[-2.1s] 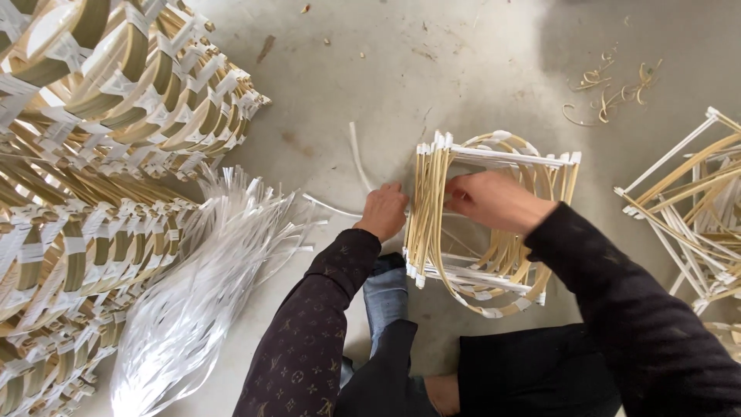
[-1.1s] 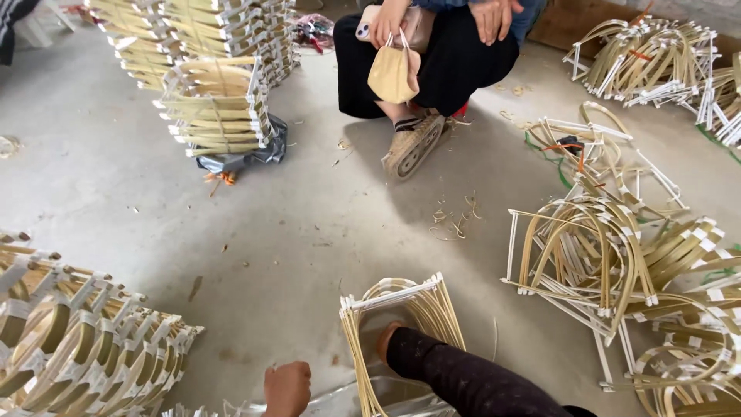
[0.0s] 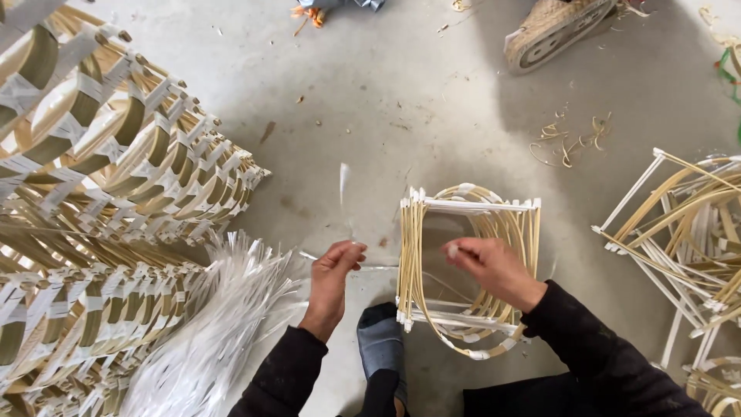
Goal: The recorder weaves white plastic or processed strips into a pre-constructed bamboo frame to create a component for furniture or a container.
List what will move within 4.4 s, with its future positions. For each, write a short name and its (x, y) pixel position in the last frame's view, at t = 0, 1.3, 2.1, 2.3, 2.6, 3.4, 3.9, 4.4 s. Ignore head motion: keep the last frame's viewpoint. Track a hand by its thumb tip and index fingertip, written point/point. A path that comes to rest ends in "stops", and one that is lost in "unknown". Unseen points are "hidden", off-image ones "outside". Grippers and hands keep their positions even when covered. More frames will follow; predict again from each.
white plastic tying strip: (376, 249) (438, 263) (421, 241) (417, 233) (422, 241) (409, 238) (394, 239) (388, 245)
left hand: (362, 252)/(370, 249) (438, 282)/(446, 270) (382, 226)/(386, 242) (370, 214)/(370, 238) (397, 243)/(401, 247) (386, 242)/(389, 239) (382, 237)/(380, 234) (372, 240)/(370, 238)
right hand: (453, 254)/(442, 249) (446, 262)/(435, 265) (460, 214)/(458, 227) (449, 220)/(442, 225) (439, 237)/(426, 234) (419, 247)/(419, 241) (416, 240)/(418, 237) (406, 249)/(400, 251)

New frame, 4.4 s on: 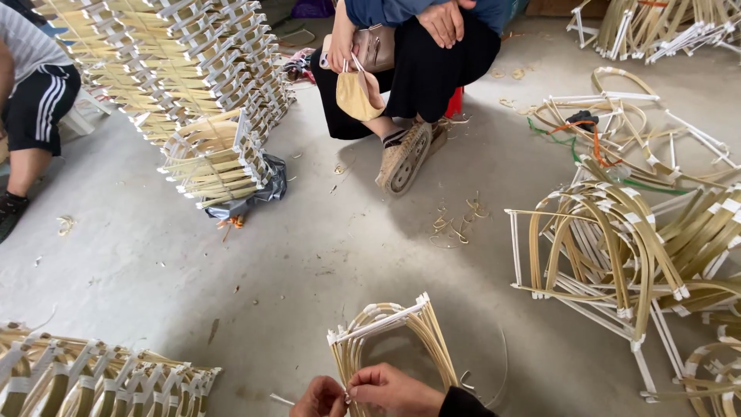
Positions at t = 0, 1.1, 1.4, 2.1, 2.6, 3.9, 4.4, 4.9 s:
white plastic tying strip: (345, 397) (350, 371) stops
white plastic tying strip: outside outside outside (449, 377) (452, 379) (437, 365) (419, 359) (428, 360)
left hand: (341, 395)/(339, 394) outside/(403, 409) (388, 392)/(386, 385) (371, 402)/(374, 402) (384, 363)/(382, 365) (449, 347)/(450, 342) (444, 347)/(449, 341) (450, 348)/(454, 355)
right hand: (353, 397)/(350, 400) (428, 337)/(419, 327) (488, 345)/(501, 351) (537, 297)/(538, 297) (532, 292)/(534, 292) (478, 328)/(475, 327) (446, 342)/(443, 337) (450, 326)/(444, 312)

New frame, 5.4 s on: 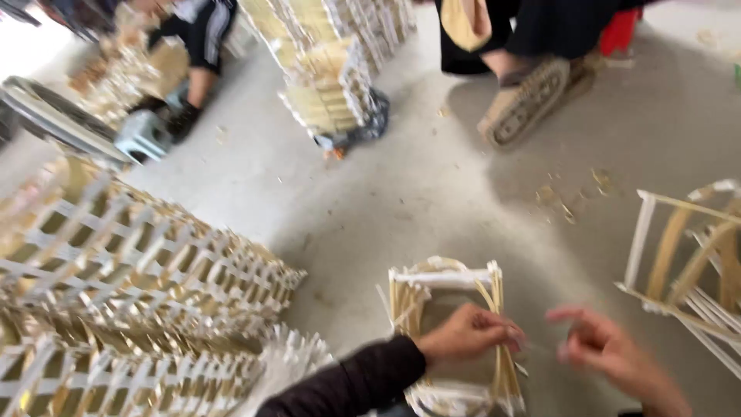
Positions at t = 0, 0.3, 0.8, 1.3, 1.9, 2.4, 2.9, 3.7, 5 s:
white plastic tying strip: (523, 345) (527, 344) (533, 334) (529, 341) (522, 340) (512, 329) (504, 338) (517, 327) (500, 331)
left hand: (514, 337)/(522, 345) (520, 370)/(532, 363) (514, 366)/(527, 353) (500, 346)/(516, 360) (516, 351)/(533, 373) (471, 312)/(487, 337) (477, 319)/(469, 345) (530, 326)/(527, 336) (498, 330)/(502, 325)
right hand: (559, 354)/(547, 321) (525, 345)/(531, 341) (547, 325)/(533, 318) (563, 321)/(559, 321) (527, 305)/(521, 306) (571, 308)/(567, 312) (544, 296)/(550, 300) (510, 337)/(501, 332) (503, 338)/(495, 335)

